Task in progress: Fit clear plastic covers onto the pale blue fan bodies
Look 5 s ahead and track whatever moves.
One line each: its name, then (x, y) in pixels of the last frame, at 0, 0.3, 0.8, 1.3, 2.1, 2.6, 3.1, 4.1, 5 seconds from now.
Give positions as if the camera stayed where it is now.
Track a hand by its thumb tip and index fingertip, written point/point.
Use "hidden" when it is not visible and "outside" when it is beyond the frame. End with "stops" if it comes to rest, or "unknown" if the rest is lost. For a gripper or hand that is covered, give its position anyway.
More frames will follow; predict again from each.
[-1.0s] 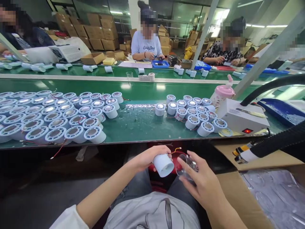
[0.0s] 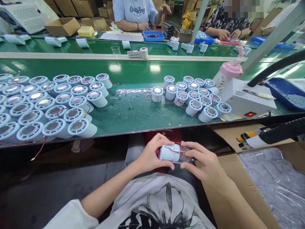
pale blue fan body: (170, 153) (166, 153) (174, 158) (175, 155) (181, 157) (184, 170) (190, 167) (191, 165) (190, 169)
clear plastic cover: (185, 155) (183, 158) (193, 156) (184, 154) (185, 154) (189, 174) (202, 167) (203, 167) (202, 169)
left hand: (177, 171)/(175, 145) (171, 150)/(171, 148) (184, 158)/(186, 161) (181, 170)/(185, 148) (179, 165)/(187, 140) (182, 197)/(193, 158) (191, 187)/(206, 152) (191, 185)/(207, 151) (190, 181)/(206, 154)
right hand: (181, 162)/(182, 160) (186, 164)/(184, 159) (195, 166)/(191, 159) (189, 154)/(189, 160) (187, 167)/(189, 151) (192, 190)/(196, 170) (205, 180)/(207, 159) (213, 154)/(202, 163) (214, 153)/(201, 167)

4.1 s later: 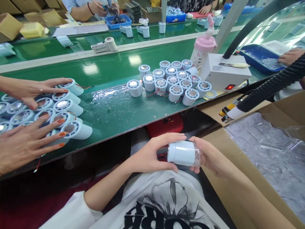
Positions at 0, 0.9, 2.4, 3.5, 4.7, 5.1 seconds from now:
pale blue fan body: (182, 153) (181, 157) (184, 143) (206, 131) (135, 12) (161, 49)
clear plastic cover: (187, 155) (186, 158) (186, 143) (208, 131) (136, 15) (161, 50)
pale blue fan body: (144, 71) (144, 71) (144, 71) (144, 71) (144, 71) (156, 62)
left hand: (178, 175)/(187, 139) (176, 173)/(185, 143) (180, 159)/(181, 126) (212, 148)/(205, 117) (153, 34)/(150, 31) (164, 55)/(162, 58)
right hand: (193, 140)/(188, 150) (193, 139)/(186, 154) (188, 158)/(190, 132) (253, 136)/(251, 129) unknown

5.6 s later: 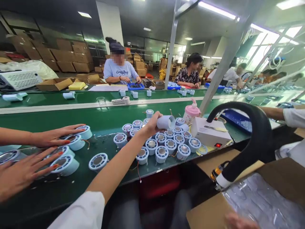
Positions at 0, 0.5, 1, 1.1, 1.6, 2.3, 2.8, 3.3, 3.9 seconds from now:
pale blue fan body: (165, 123) (178, 207) (173, 215) (175, 214) (182, 211) (182, 212) (183, 216) (184, 215) (185, 215)
clear plastic cover: hidden (197, 197) (194, 197) (192, 196) (187, 212) (186, 213) (186, 217) stops
left hand: (168, 116)/(172, 123) (186, 210)/(186, 200) (182, 202)/(184, 211) (183, 203)/(184, 209) outside/(189, 197) outside/(187, 191) outside/(188, 198) outside/(189, 197) outside/(189, 199)

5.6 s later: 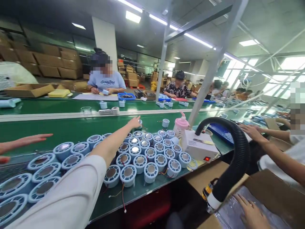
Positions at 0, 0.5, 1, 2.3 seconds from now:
pale blue fan body: (137, 135) (136, 136) (153, 141) outside
left hand: (144, 120)/(143, 117) (146, 129)/(145, 129) (151, 132)/(159, 140) outside

